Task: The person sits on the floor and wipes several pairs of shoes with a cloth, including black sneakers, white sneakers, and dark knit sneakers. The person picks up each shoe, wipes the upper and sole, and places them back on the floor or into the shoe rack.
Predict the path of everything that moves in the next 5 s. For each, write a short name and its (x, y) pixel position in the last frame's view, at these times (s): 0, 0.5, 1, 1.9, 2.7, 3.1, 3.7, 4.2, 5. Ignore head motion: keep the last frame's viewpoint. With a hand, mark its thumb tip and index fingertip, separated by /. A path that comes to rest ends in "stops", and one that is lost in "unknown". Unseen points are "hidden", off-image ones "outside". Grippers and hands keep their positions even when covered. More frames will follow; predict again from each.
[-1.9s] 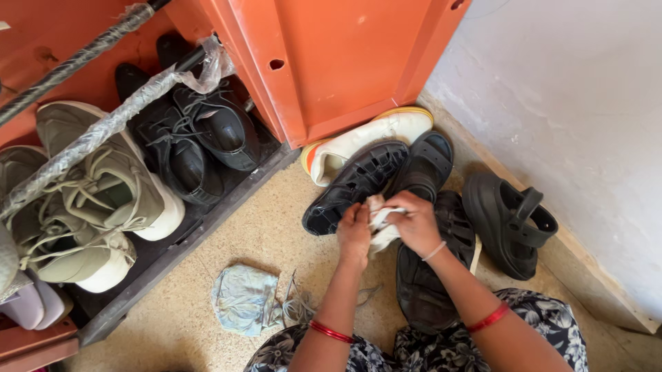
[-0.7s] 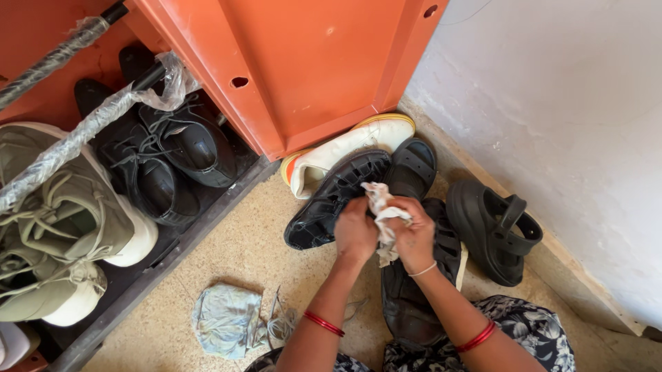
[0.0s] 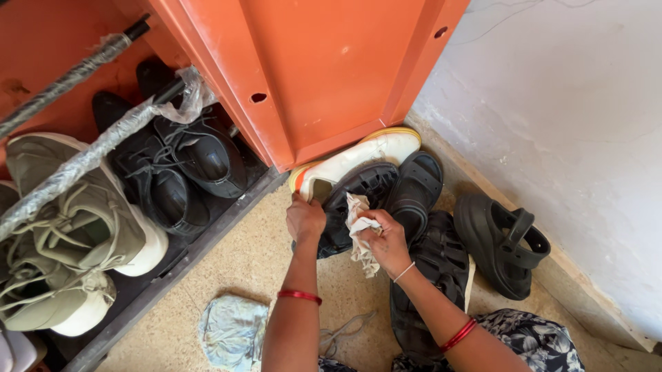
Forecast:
off-white wiping cloth: (361, 232) (335, 235) (239, 195) (60, 205) (53, 238) (141, 266) (312, 268) (220, 234) (130, 210)
black flip-flop with pink straps: hidden outside outside outside outside outside (275, 231) (243, 310) (243, 310)
black flip-flop with pink straps: hidden hidden outside outside outside outside outside outside (15, 56)
black strappy block-heel sandal: hidden outside outside outside outside (59, 209) (224, 217) (241, 236) (268, 265)
black strappy block-heel sandal: hidden outside outside outside outside (73, 171) (232, 203) (238, 216) (247, 238)
left hand: (316, 198)/(297, 193) (310, 200)/(300, 195) (198, 186)/(203, 164) outside outside (67, 226)/(47, 204) (253, 260)/(229, 244) (127, 192)/(149, 166) (57, 149)/(70, 124)
right hand: (361, 232)/(356, 220) (331, 228)/(327, 216) (232, 200)/(228, 196) (27, 196)/(29, 186) outside (51, 203)/(84, 201) (309, 202)/(294, 204) (186, 182)/(189, 172) (72, 136)/(81, 130)

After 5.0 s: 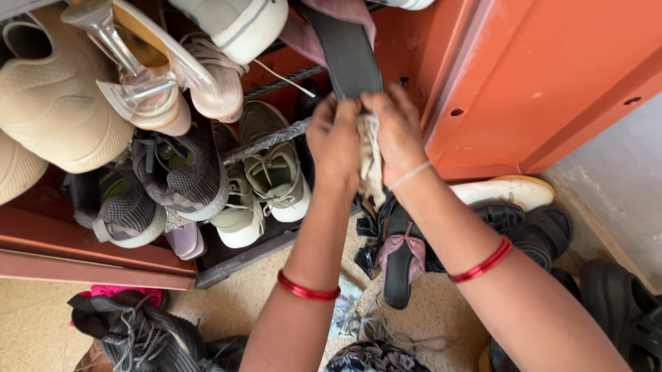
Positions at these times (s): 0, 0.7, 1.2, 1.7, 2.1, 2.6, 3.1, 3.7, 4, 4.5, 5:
off-white wiping cloth: (369, 157) (462, 268) (449, 214) (431, 142) (482, 257) (493, 336) (380, 221) (305, 135) (331, 186) (400, 280) (470, 325)
black flip-flop with pink straps: (341, 43) (426, 194) (426, 210) stops
white slip-on sneaker with pink lining: (409, 3) hidden hidden hidden (449, 120) (573, 225) (553, 205) stops
white slip-on sneaker with pink lining: (236, 23) (236, 23) (236, 23) (236, 23) (236, 23) (236, 23) (236, 23) (295, 72) (323, 101) (393, 151) (540, 202)
left hand: (353, 102)/(355, 91) (443, 223)/(422, 199) unknown
right hand: (369, 97)/(371, 95) (468, 238)/(471, 218) unknown

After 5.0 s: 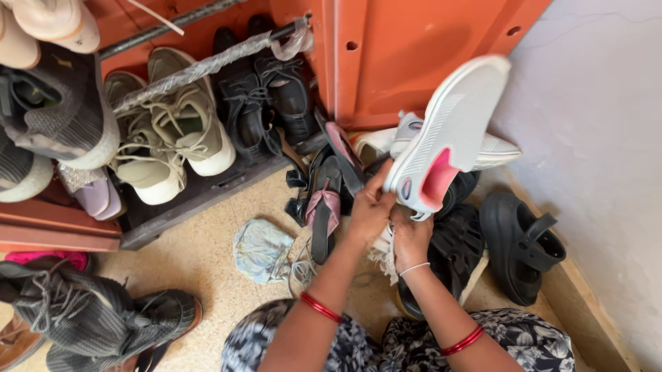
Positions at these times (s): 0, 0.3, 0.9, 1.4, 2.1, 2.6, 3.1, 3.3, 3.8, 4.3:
off-white wiping cloth: (385, 250) (364, 257) (143, 123) (110, 101) (132, 120) (131, 129) (248, 225) (313, 262) (380, 280) (266, 251)
white slip-on sneaker with pink lining: (447, 134) (448, 165) stops
pale pink lace-up heeled sandal: (64, 21) (64, 21) (64, 21) (88, 44) (113, 42) (123, 56) (247, 127) (322, 137) (436, 178) (375, 193)
pale pink lace-up heeled sandal: (12, 43) (12, 43) (12, 43) (36, 57) (57, 54) (74, 61) (238, 145) (320, 190) (397, 200) (463, 208)
clear high-heel sandal with brooch: hidden hidden hidden hidden (5, 30) outside (103, 107) (252, 177) (467, 209) (385, 275)
clear high-heel sandal with tan sole: hidden hidden hidden hidden hidden (134, 17) (263, 53) (367, 95) (523, 206) (487, 234)
left hand: (392, 197)/(389, 165) (362, 195)/(349, 173) (35, 98)/(72, 81) outside/(10, 44) (31, 42)/(22, 28) (51, 67)/(12, 39) (219, 176)/(181, 132) (309, 211)/(296, 179) (409, 222)/(405, 191) (203, 180)/(211, 168)
right hand: (394, 209)/(402, 195) (363, 204)/(356, 200) (111, 48)/(133, 50) (82, 28)/(78, 35) (102, 58)/(96, 27) (112, 79)/(96, 36) (249, 181)/(246, 147) (329, 224)/(329, 193) (399, 233)/(402, 215) (250, 204)/(250, 189)

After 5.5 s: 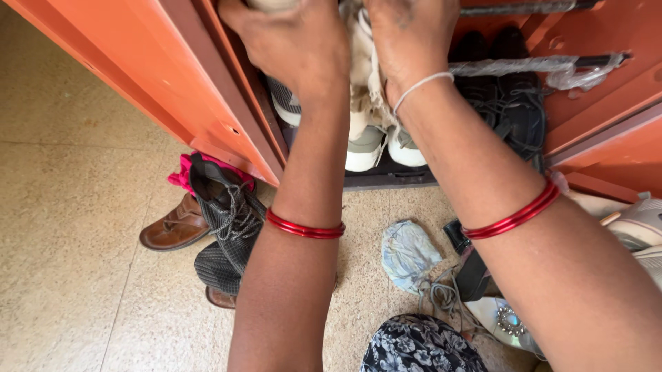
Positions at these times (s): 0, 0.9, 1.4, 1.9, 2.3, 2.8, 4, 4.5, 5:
off-white wiping cloth: (364, 67) (445, 252) outside outside (478, 360) (486, 328) outside outside (391, 307)
cream lace-up sneaker: (271, 5) (372, 97) outside outside (492, 226) (434, 218) stops
cream lace-up sneaker: hidden (457, 98) outside outside (517, 264) (467, 265) stops
left hand: outside (410, 194)/(341, 152) (620, 348)/(593, 280) outside/(644, 315) (449, 288)/(445, 237) (455, 264)/(436, 225) outside (650, 343)/(644, 331) (386, 279)/(382, 258)
right hand: outside/(381, 5) (471, 197)/(454, 162) outside/(652, 336) outside (474, 320)/(466, 300) (501, 285)/(488, 283) outside (656, 352)/(643, 342) (396, 269)/(392, 270)

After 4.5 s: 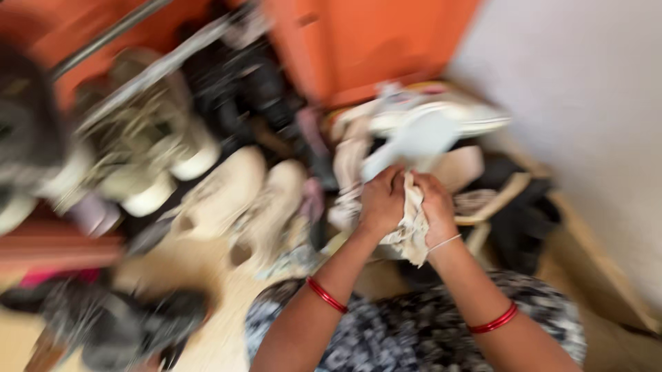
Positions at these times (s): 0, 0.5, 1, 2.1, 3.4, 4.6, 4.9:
off-white wiping cloth: (410, 219) (215, 276) (188, 310) (271, 226) (442, 153) (436, 137) (434, 166)
dark grey knit sneaker: (72, 315) (72, 315) (76, 306) (143, 249) (416, 139) (401, 135) (403, 138)
dark grey knit sneaker: (155, 325) (155, 325) (148, 329) (220, 248) (361, 162) (403, 175) (403, 175)
left hand: (400, 174)/(401, 168) (177, 259)/(169, 244) (127, 314)/(83, 354) (166, 261)/(167, 266) (387, 180)/(375, 162) (353, 173)/(323, 141) (353, 182)/(335, 147)
right hand: (418, 177)/(410, 176) (201, 244)/(200, 246) (165, 305)/(175, 283) (242, 212)/(249, 195) (412, 159)/(453, 99) (403, 188)/(398, 180) (418, 182)/(402, 161)

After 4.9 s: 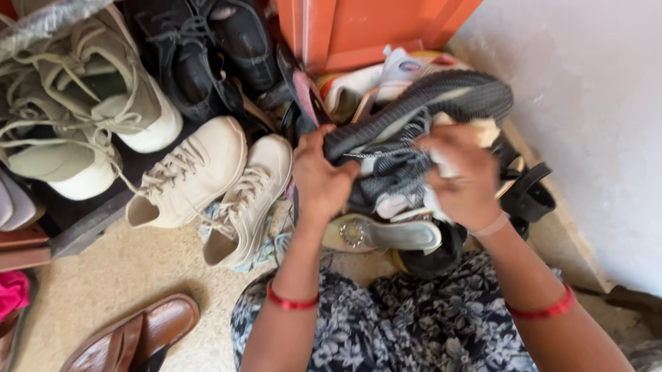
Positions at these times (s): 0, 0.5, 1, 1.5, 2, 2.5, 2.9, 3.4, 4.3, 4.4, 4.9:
off-white wiping cloth: (460, 150) (515, 100) (489, 94) (400, 114) (483, 61) (432, 72) (509, 52) (495, 100) (513, 60) (454, 67) (436, 72)
dark grey knit sneaker: (419, 116) (428, 126) (438, 116) (472, 102) (430, 121) (430, 123) (439, 116) (439, 108) (437, 99) (432, 97) (426, 99)
left hand: (356, 165)/(335, 124) (376, 166)/(364, 128) (368, 164)/(354, 115) (364, 164)/(355, 124) (368, 164)/(358, 121) (363, 169)/(361, 125) (373, 165)/(364, 116) (368, 165)/(362, 114) (368, 151)/(368, 100) (363, 152)/(364, 101) (356, 155)/(359, 107)
right hand: (437, 167)/(426, 144) (557, 57)/(560, 63) (485, 125)/(487, 103) (385, 141)/(385, 131) (497, 88)/(486, 72) (438, 96)/(434, 92) (532, 61)/(530, 40) (490, 121)/(504, 96) (509, 99)/(505, 64) (453, 109)/(437, 81) (442, 88)/(440, 86)

